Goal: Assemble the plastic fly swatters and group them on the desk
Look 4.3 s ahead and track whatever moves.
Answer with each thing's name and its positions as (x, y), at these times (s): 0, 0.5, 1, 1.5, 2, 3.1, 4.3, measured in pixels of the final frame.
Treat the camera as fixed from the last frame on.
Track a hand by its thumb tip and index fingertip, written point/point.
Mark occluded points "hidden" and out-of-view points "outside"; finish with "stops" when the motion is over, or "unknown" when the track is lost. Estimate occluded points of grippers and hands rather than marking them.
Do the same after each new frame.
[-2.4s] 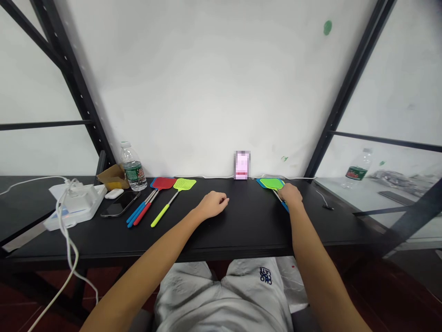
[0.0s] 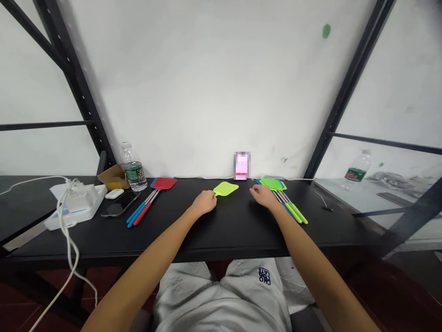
lime green swatter head: (226, 189) (236, 192) (237, 193) (238, 194) (240, 195) (243, 194) (243, 193)
left hand: (215, 197)/(214, 202) (221, 199)/(220, 205) (223, 199)/(221, 206) (224, 199)/(221, 206) (227, 201)/(220, 208) stops

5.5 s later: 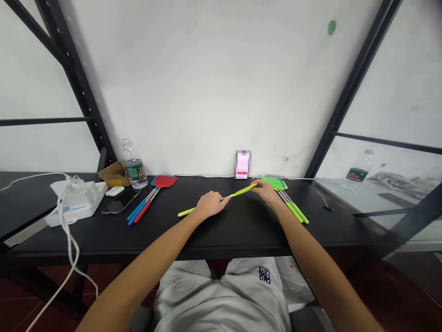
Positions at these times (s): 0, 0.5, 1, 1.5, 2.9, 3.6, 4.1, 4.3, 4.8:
lime green handle grip: (186, 212) (185, 212) (185, 213) (184, 213) (223, 196) (223, 193) (218, 191) (217, 193) (215, 194)
metal rod of lime swatter: (226, 197) (225, 196) (225, 196) (223, 196) (241, 188) (244, 186) (246, 185) (244, 186) (234, 198)
left hand: (231, 197)/(220, 207) (230, 196)/(219, 206) (230, 196)/(219, 206) (230, 195)/(218, 206) (230, 195)/(225, 201) (227, 193)/(221, 199) (219, 193)/(214, 198) (217, 196)/(213, 198) (217, 192)/(213, 195)
right hand: (251, 189)/(251, 187) (254, 179)/(249, 185) (251, 188)/(250, 184) (255, 192)/(253, 187) (254, 177)/(258, 187) (259, 173)/(263, 183) (265, 172)/(268, 182) (260, 174)/(265, 184) (247, 181)/(252, 191)

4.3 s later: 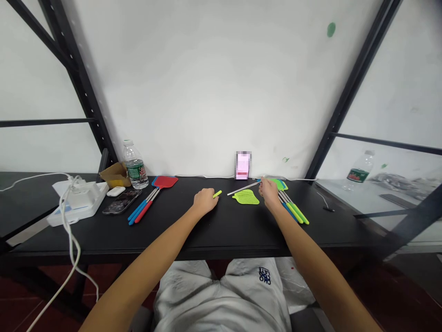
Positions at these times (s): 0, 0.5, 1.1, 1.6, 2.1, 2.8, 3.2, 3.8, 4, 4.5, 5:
lime green handle grip: (217, 194) (215, 195) hidden hidden hidden (215, 195) (220, 194) (224, 195) (226, 194) (221, 197) (218, 195)
metal rod of lime swatter: (244, 187) (234, 199) (236, 196) (237, 194) (238, 191) (244, 183) (241, 188) (244, 188) (245, 188) (235, 192) (232, 187)
left hand: (217, 197)/(213, 198) (217, 192)/(214, 195) (233, 201)/(226, 208) (233, 199)/(227, 205) (233, 197)/(228, 204) (216, 197)/(212, 196) (217, 196)/(216, 198) (221, 196)/(222, 197) (222, 195)/(223, 197) (225, 197)/(223, 199) (224, 195)/(218, 199)
right hand: (260, 175)/(265, 185) (247, 181)/(252, 192) (242, 184)/(245, 195) (243, 182)/(249, 192) (244, 180)/(251, 190) (266, 174)/(268, 184) (259, 176)/(263, 186) (262, 177)/(267, 185) (263, 175)/(268, 184) (244, 185)/(249, 194) (246, 195)/(256, 193)

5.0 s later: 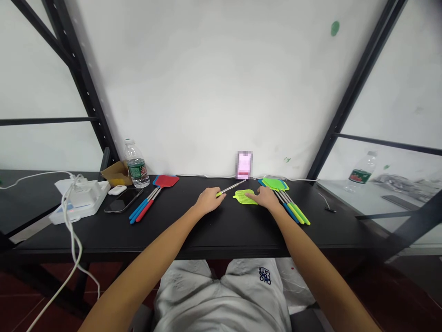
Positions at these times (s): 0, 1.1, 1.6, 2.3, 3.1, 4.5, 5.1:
lime green swatter head: (245, 196) (240, 200) (249, 190) (259, 185) (257, 186) (252, 170) (265, 177)
lime green handle grip: (219, 195) (225, 201) (222, 197) (220, 196) (218, 198) hidden hidden
metal rod of lime swatter: (233, 186) (240, 197) (238, 191) (236, 189) (236, 193) (231, 183) (239, 190)
left hand: (225, 194)/(219, 199) (228, 205)/(227, 203) (228, 199)/(222, 198) (228, 194)/(221, 203) (228, 197)/(218, 205) (226, 190)/(220, 199) (233, 195)/(230, 202)
right hand: (247, 194)/(257, 193) (240, 202)/(245, 198) (258, 184)/(255, 188) (269, 179)/(265, 184) (265, 181)/(266, 187) (265, 173)/(265, 181) (245, 180)/(253, 191)

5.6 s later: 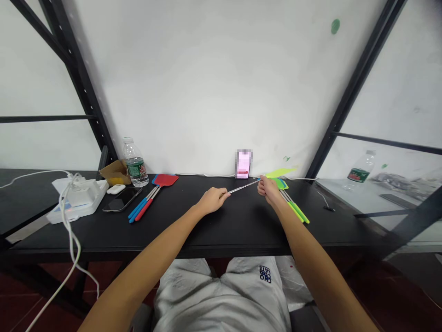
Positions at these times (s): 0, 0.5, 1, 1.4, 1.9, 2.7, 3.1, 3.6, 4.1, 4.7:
lime green swatter head: (280, 172) (278, 173) (260, 176) (260, 169) (294, 167) (276, 175) (273, 180) (273, 181) (264, 182) (262, 181)
lime green handle grip: hidden hidden hidden (234, 195) (261, 185) (287, 205) (286, 209) (283, 212) hidden hidden
metal rod of lime swatter: (244, 186) (244, 185) (238, 188) (241, 188) (276, 178) (281, 193) hidden hidden hidden hidden
left hand: (229, 194)/(225, 200) (228, 194)/(224, 200) (231, 193)/(228, 200) (235, 198)/(232, 202) (231, 197)/(228, 201) (228, 197)/(226, 201) (228, 197)/(225, 201) (224, 197)/(222, 200) (210, 191)/(205, 186) (185, 188)/(170, 182)
right hand: (259, 173)/(266, 183) (267, 171)/(268, 182) (245, 177)/(248, 190) (241, 180)/(243, 191) (277, 170)/(275, 177) (280, 192)/(281, 190) (278, 193)/(280, 190) (277, 195)/(278, 191) (271, 194)/(271, 192) (261, 187)/(263, 186)

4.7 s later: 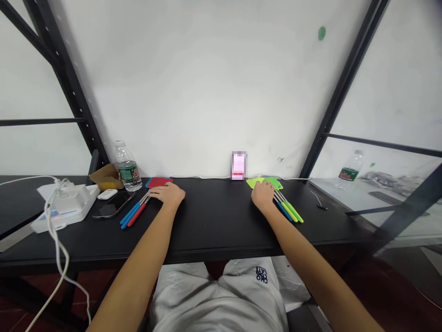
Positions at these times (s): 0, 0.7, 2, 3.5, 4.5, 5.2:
red swatter head: (160, 183) (176, 183) (215, 183) (223, 190) (227, 191) (227, 191)
red handle grip: (137, 215) (144, 214) hidden (181, 214) hidden hidden
metal rod of red swatter: (148, 199) (157, 200) hidden (214, 189) (227, 186) (237, 185)
left hand: (180, 192)/(165, 186) (185, 194)/(173, 191) (206, 194)/(206, 198) (212, 191)/(212, 197) (221, 192)/(218, 197) (217, 192)/(216, 197)
right hand: (256, 189)/(258, 187) (236, 190)/(237, 189) (227, 187)/(227, 178) (221, 196)/(225, 187) (235, 177)/(237, 186) (244, 172)/(245, 182)

